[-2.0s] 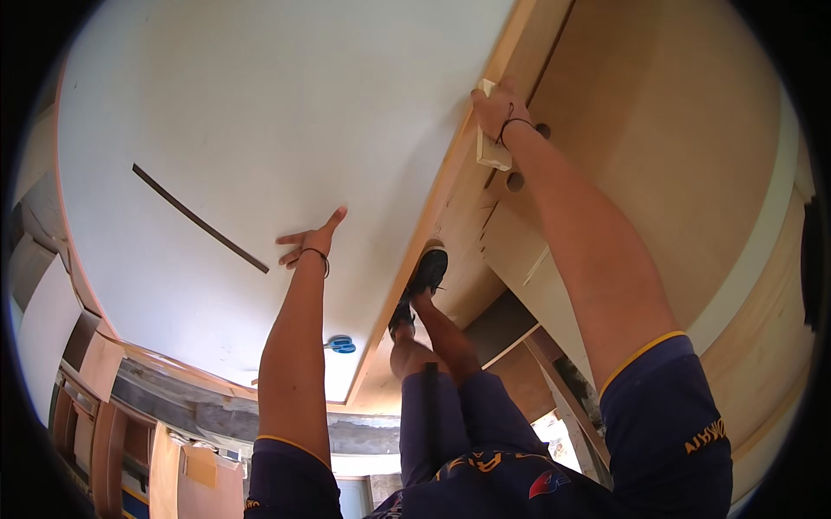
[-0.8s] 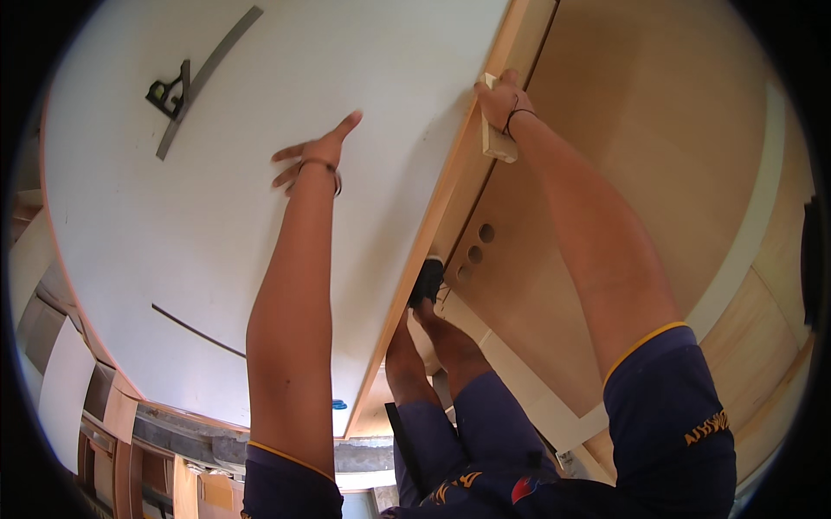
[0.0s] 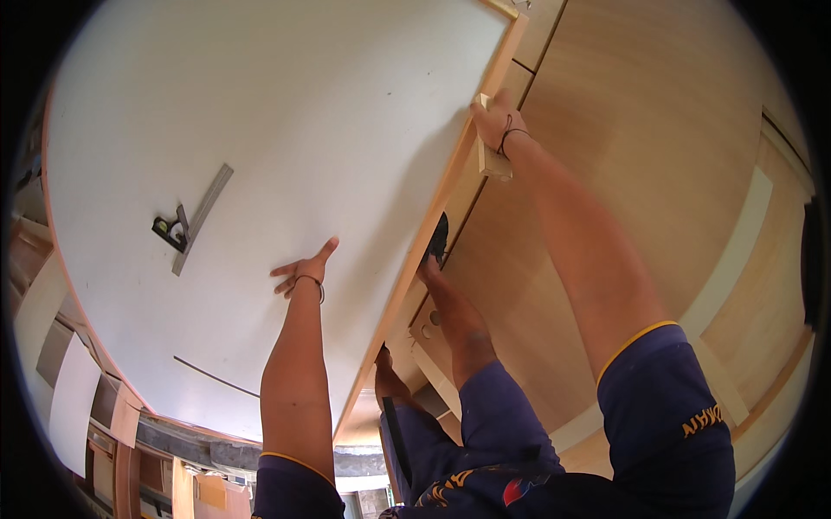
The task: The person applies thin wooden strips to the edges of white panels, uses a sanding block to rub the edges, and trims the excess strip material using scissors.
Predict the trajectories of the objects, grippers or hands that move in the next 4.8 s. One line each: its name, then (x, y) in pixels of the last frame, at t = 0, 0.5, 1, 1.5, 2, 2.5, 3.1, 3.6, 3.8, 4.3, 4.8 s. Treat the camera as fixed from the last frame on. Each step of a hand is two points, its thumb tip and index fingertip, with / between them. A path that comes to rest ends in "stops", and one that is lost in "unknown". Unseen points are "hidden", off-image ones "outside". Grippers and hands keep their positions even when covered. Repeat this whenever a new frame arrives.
wooden sanding block: (491, 145) (516, 84) (521, 67) (515, 101) (459, 223) (416, 318) (401, 375) (448, 345) (448, 353) (431, 365) (357, 467)
right hand: (476, 109)/(502, 98) (500, 42)/(526, 41) (503, 26)/(530, 25) (493, 66)/(515, 61) (442, 188)/(467, 172) (401, 294)/(421, 279) (378, 366)/(387, 365) (425, 337)/(434, 337) (426, 350)/(433, 344) (404, 371)/(396, 346) (378, 469)/(346, 462)

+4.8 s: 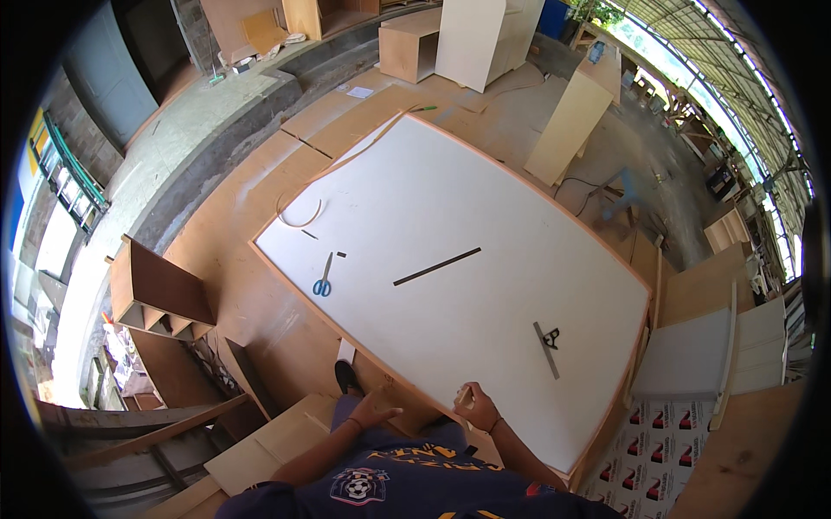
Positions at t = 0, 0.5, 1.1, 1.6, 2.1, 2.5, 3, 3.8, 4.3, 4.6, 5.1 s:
wooden sanding block: (465, 397) (276, 363) (184, 346) (156, 285) (144, 248) (146, 207) (186, 169) (260, 118) (313, 95) (350, 77) (361, 89)
long thin wooden edging strip: (325, 173) (325, 173) (325, 173) (325, 173) (325, 173) (325, 173) (325, 173) (338, 129) (300, 31) (318, 63) (322, 75)
left hand: (401, 411)/(381, 386) (289, 391)/(283, 350) (172, 339)/(188, 333) (144, 277)/(158, 267) (143, 235)/(153, 234) (148, 193)/(158, 196) (189, 162)/(198, 172) (273, 116)/(273, 124) (329, 80)/(331, 95) (364, 66)/(363, 68) (370, 78)/(370, 83)
right hand: (453, 410)/(464, 389) (275, 378)/(261, 351) (248, 306)/(250, 308) (237, 234)/(238, 235) (236, 215)/(237, 217) (249, 210)/(251, 213) (277, 217)/(286, 224) (308, 148)/(306, 157) (247, 61)/(249, 69) (229, 73)/(232, 80) (226, 82)/(229, 86)

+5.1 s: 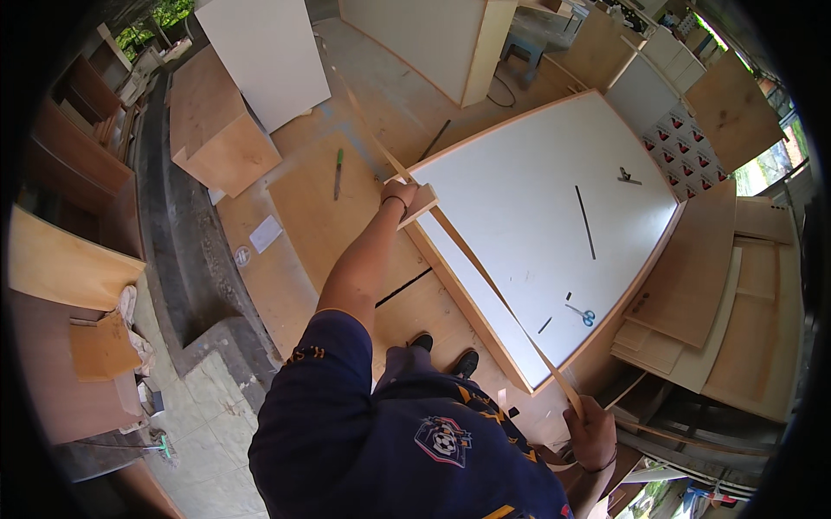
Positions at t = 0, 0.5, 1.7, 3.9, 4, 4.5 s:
wooden sanding block: (418, 205) (377, 200) (412, 290) (432, 353) (423, 358) (407, 376)
long thin wooden edging strip: (461, 244) (457, 304) (449, 290) (448, 299) (444, 296) (459, 315)
left hand: (415, 183)/(403, 189) (400, 174)/(399, 182) (482, 335)/(487, 322) (476, 348)/(495, 346) (473, 358)/(490, 357) (484, 352)/(488, 349)
right hand: (568, 413)/(573, 403) (536, 433)/(544, 426) (523, 395)/(530, 380) (639, 405)/(632, 397) (656, 419)/(647, 411) (651, 431)/(645, 422)

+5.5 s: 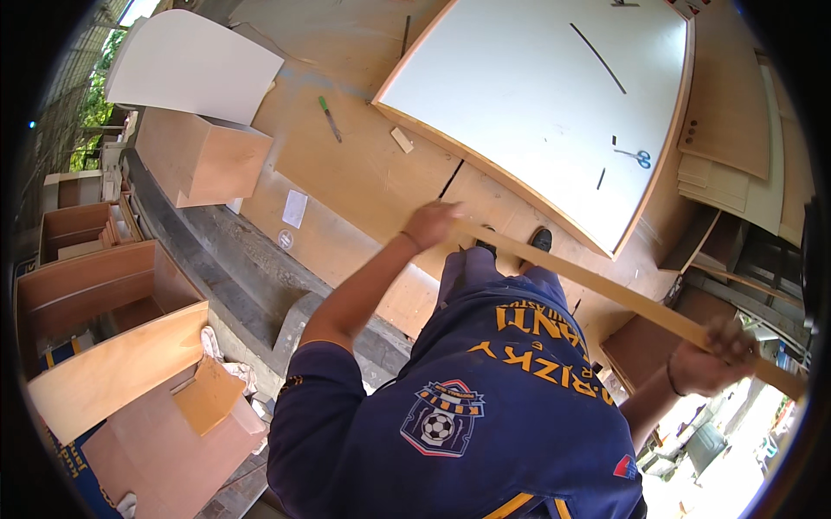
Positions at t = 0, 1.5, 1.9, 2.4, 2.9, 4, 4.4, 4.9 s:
long thin wooden edging strip: (457, 224) (512, 211) (542, 238) (553, 230) (553, 222) stops
left hand: (452, 217)/(461, 205) (587, 270)/(578, 275) (575, 273)/(561, 275) (563, 238)/(557, 235) (552, 228)/(550, 226) (555, 227)/(558, 223) (564, 238)/(572, 233) (563, 238)/(572, 233)
right hand: (754, 359)/(749, 338) (681, 300)/(653, 275) (667, 325)/(666, 314) (605, 276)/(605, 277) (598, 263)/(599, 265) stops

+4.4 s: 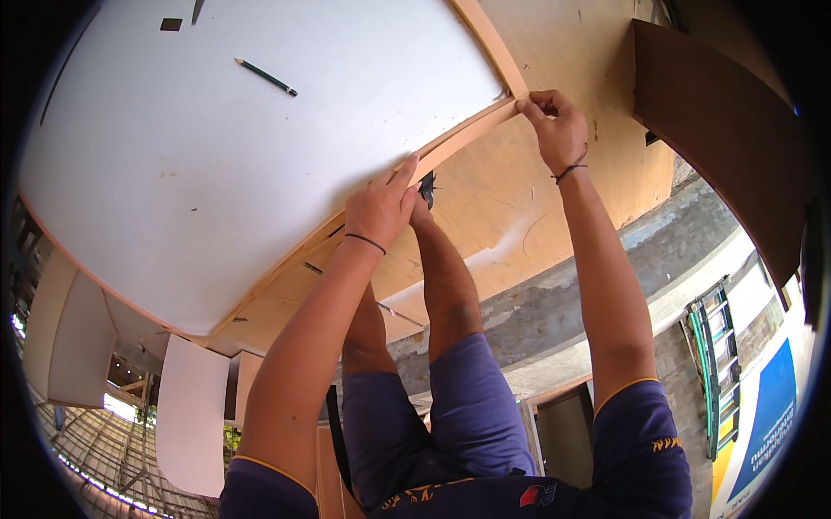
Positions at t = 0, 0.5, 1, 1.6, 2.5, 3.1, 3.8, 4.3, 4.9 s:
long thin wooden edging strip: (357, 221) (356, 222) (358, 222) (357, 223) (353, 225) (358, 225) (309, 257) (308, 260) (291, 272)
left hand: (414, 187)/(414, 154) (415, 189)/(413, 153) (414, 188)/(412, 153) (413, 187)/(411, 158) (414, 184)/(413, 156) (421, 184)/(418, 155) (347, 222)/(348, 210) (355, 216)/(355, 212) (283, 279)/(285, 280)
right hand: (522, 101)/(530, 99) (524, 100)/(531, 99) (524, 100)/(532, 100) (524, 99)/(532, 99) (514, 102)/(531, 87) (450, 149)/(452, 146) (459, 142)/(463, 139) (385, 197)/(383, 194) (385, 190)/(389, 183)

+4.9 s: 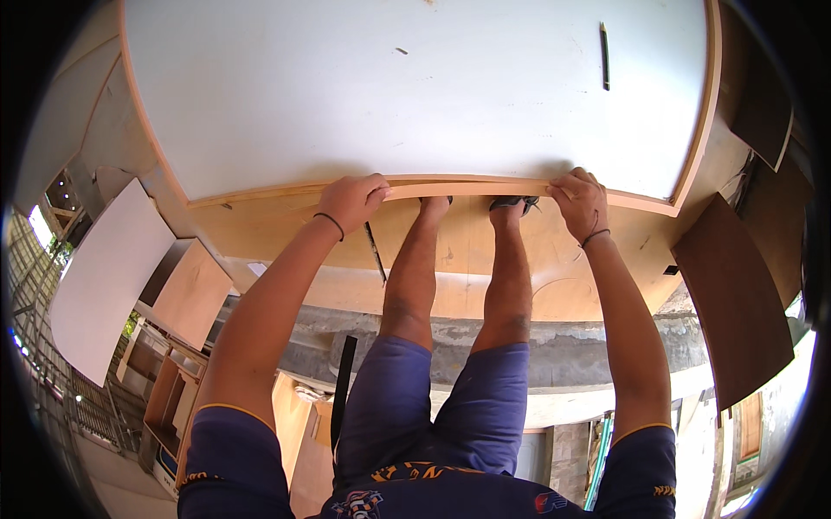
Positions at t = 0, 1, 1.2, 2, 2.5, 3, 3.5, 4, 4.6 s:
long thin wooden edging strip: (403, 191) (399, 187) (402, 186) (403, 187) (373, 191) (335, 189) (339, 183) (317, 189) (315, 187)
left hand: (384, 191)/(379, 193) (396, 185)/(386, 188) (399, 184)/(389, 188) (399, 184)/(391, 189) (402, 181)/(397, 185) (276, 204)/(271, 211) (285, 189)/(279, 197) (301, 187)/(295, 195) (301, 185)/(293, 194)
right hand: (554, 189)/(557, 186) (473, 184)/(485, 187) (475, 184)/(486, 187) (477, 185)/(487, 184) (425, 186)/(446, 180) (425, 178)/(446, 167) (429, 176)/(446, 171) (377, 186)/(376, 181) (378, 183)/(379, 183)

